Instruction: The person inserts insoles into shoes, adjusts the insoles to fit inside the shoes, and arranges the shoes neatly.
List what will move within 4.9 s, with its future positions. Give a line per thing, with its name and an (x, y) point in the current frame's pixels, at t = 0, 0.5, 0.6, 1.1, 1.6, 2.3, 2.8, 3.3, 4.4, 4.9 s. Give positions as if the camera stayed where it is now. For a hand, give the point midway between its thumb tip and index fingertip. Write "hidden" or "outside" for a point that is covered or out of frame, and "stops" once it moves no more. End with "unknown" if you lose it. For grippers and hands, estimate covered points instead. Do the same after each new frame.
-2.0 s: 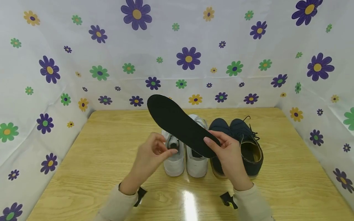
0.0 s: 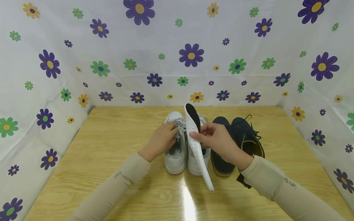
black insole with white underside: (195, 142) (194, 162) (186, 155) (178, 150) (178, 161) (176, 159) (170, 158) (169, 146) stops
right hand: (188, 133) (181, 150) (177, 145) (168, 141) (165, 153) (166, 150) (164, 154) (165, 152) (167, 155) (170, 151)

